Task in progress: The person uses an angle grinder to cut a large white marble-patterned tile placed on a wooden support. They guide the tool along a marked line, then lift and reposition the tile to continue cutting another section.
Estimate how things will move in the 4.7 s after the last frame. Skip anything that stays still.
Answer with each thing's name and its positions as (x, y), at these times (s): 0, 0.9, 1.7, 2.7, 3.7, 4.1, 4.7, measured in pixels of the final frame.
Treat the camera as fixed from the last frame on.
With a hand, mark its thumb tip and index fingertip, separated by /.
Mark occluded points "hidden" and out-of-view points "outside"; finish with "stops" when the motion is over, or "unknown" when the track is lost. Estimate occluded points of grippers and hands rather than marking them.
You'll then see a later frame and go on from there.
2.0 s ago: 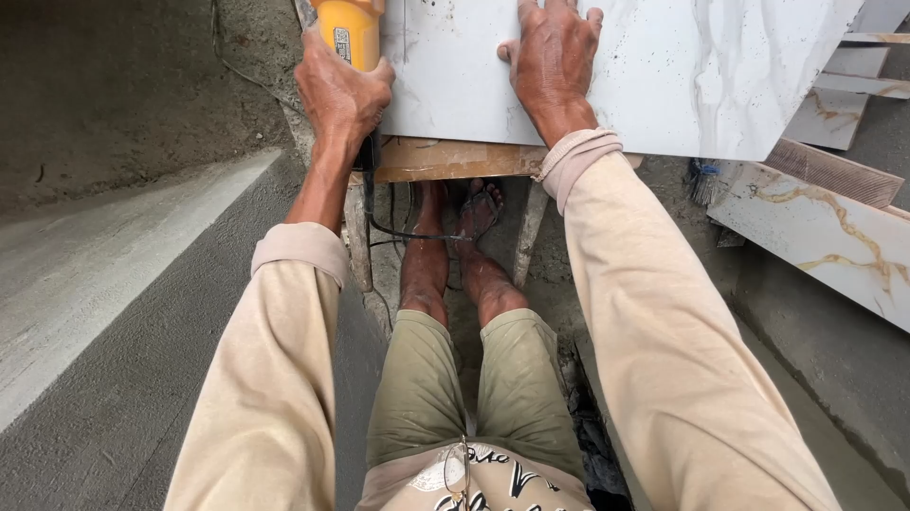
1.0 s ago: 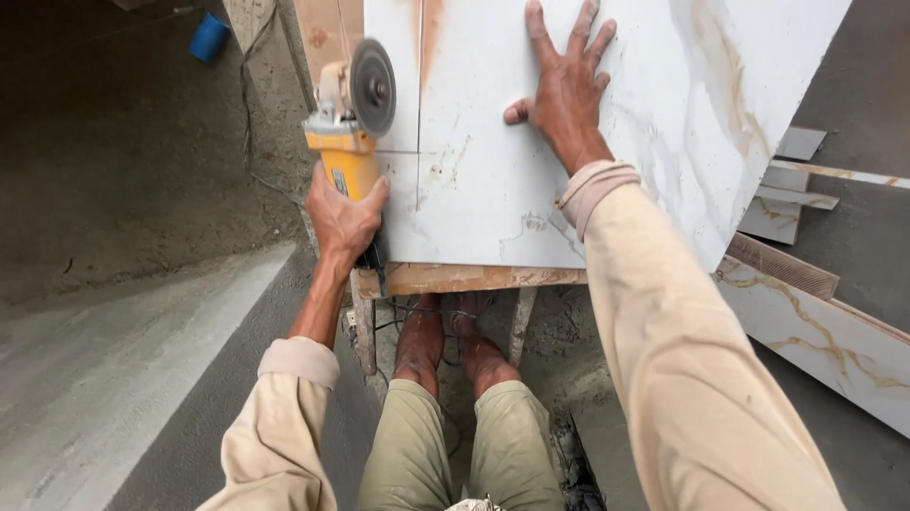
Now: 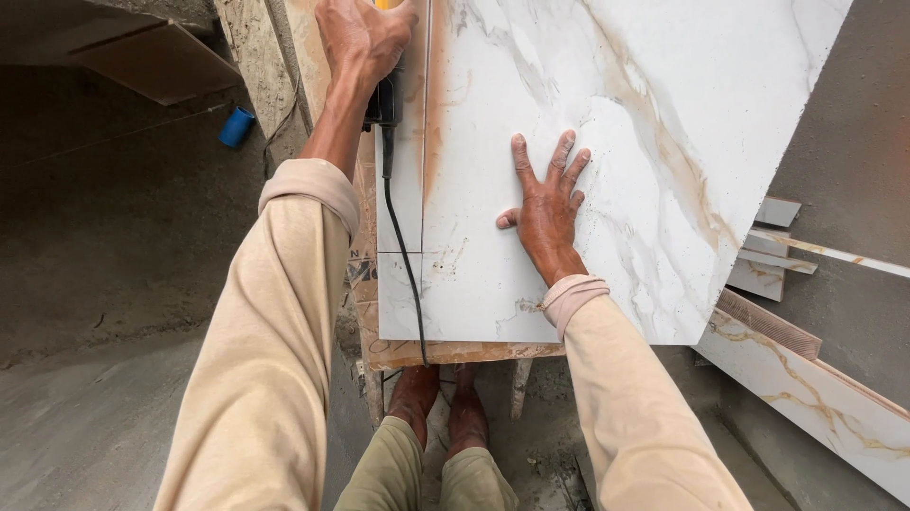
yellow angle grinder: (384, 11) (388, 11) (390, 14) (391, 22) (388, 39) (387, 45) (386, 53)
left hand: outside/(372, 12) (396, 13)/(365, 17) (398, 21)/(372, 22) (398, 24)/(375, 24) (400, 57)/(370, 61) (401, 62)/(370, 68) (404, 72)/(366, 66)

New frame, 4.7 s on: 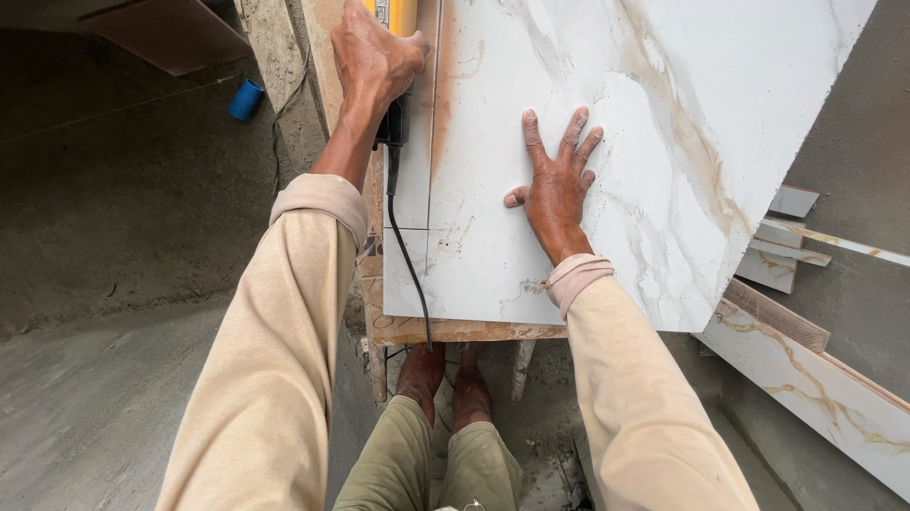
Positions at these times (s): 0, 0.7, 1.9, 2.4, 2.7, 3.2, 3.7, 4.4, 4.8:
yellow angle grinder: (397, 17) (392, 32) (394, 51) (395, 55) (396, 55) (398, 60) (394, 67) (391, 80) (391, 87)
left hand: (414, 38)/(375, 30) (417, 54)/(371, 43) (416, 71)/(371, 56) (415, 70)/(376, 72) (417, 68)/(377, 72) (416, 71)/(380, 85) (424, 74)/(373, 72) (417, 99)/(368, 80) (419, 103)/(376, 102)

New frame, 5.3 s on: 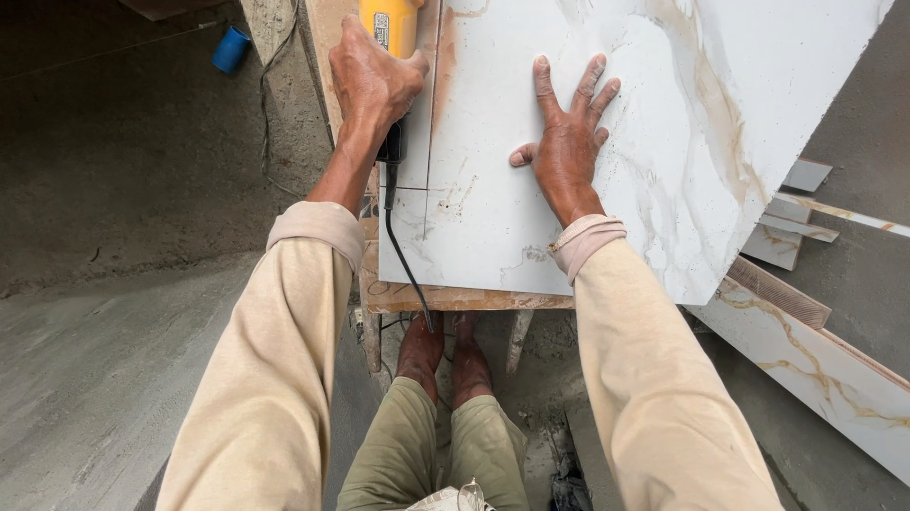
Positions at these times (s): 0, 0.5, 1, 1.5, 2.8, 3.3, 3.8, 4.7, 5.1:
yellow angle grinder: (390, 30) (390, 36) (390, 41) (389, 48) (388, 65) (387, 72) (387, 76) (386, 93) (386, 95)
left hand: (420, 52)/(373, 49) (416, 61)/(373, 54) (413, 70)/(372, 63) (414, 77)/(373, 69) (411, 93)/(372, 87) (411, 100)/(372, 94) (407, 104)/(373, 99) (412, 115)/(374, 111) (409, 122)/(372, 115)

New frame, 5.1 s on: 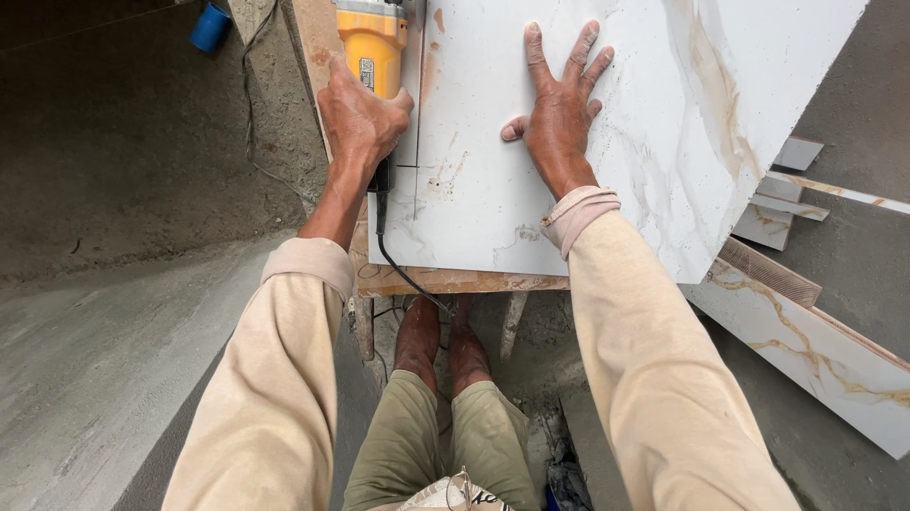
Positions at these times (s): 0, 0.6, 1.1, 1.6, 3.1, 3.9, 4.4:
yellow angle grinder: (373, 65) (373, 72) (372, 77) (372, 81) (371, 98) (373, 98) (376, 109)
left hand: (397, 94)/(359, 87) (398, 98)/(360, 91) (399, 101)/(358, 94) (401, 105)/(357, 96) (401, 120)/(360, 114) (398, 133)/(359, 114) (401, 145)/(361, 124)
right hand: (518, 138)/(532, 25) (513, 139)/(531, 27) (513, 140)/(531, 26) (516, 140)/(532, 27) (507, 135)/(532, 26) (492, 194)/(516, 113) (494, 192)/(516, 113)

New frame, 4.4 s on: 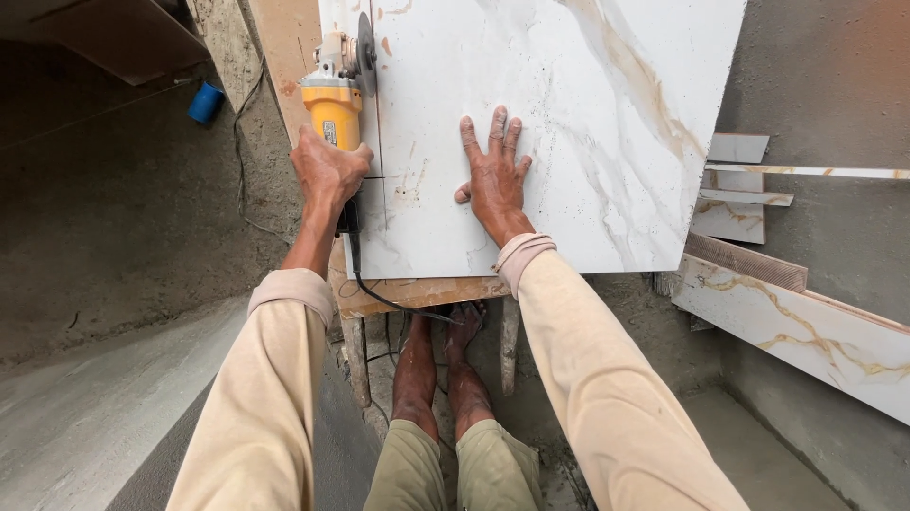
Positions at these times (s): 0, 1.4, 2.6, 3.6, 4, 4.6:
yellow angle grinder: (336, 122) (336, 144) (338, 162) (339, 172) (340, 178) (339, 184)
left hand: (361, 151)/(325, 138) (359, 165)/(325, 160) (360, 185)/(332, 181) (366, 191)/(333, 191) (366, 196)/(334, 196) (366, 202)/(333, 203)

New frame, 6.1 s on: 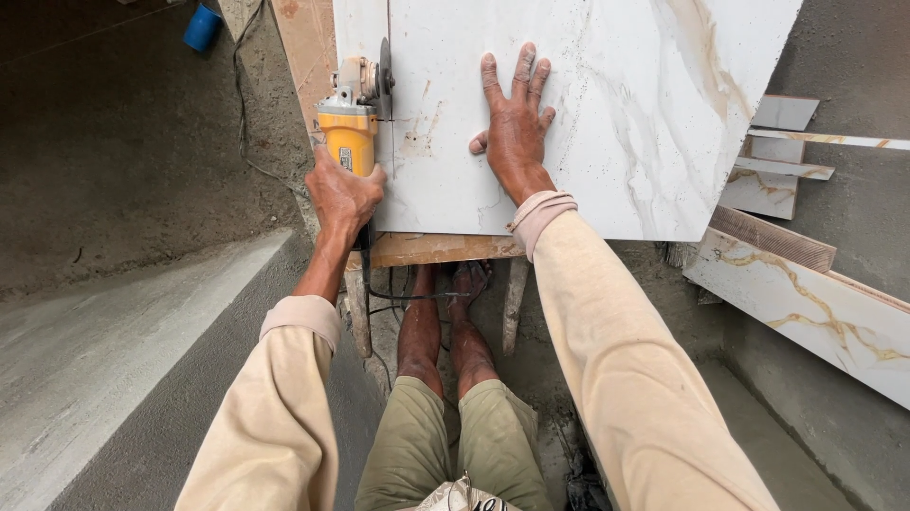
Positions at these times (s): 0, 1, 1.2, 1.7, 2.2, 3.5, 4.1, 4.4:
yellow angle grinder: (350, 148) (351, 160) (351, 162) (351, 162) (331, 81) (279, 46) (337, 175) (332, 179)
left hand: (378, 164)/(340, 163) (381, 175)/(340, 173) (380, 176)/(341, 171) (375, 179)/(340, 172) (363, 102)/(321, 97) (320, 63)/(309, 52) (369, 173)/(359, 165) (361, 171)/(353, 165)
right hand: (493, 150)/(487, 56) (490, 150)/(488, 57) (492, 149)/(487, 56) (487, 144)/(488, 55) (483, 144)/(488, 54) (474, 140)/(486, 54) (468, 136)/(478, 41) outside

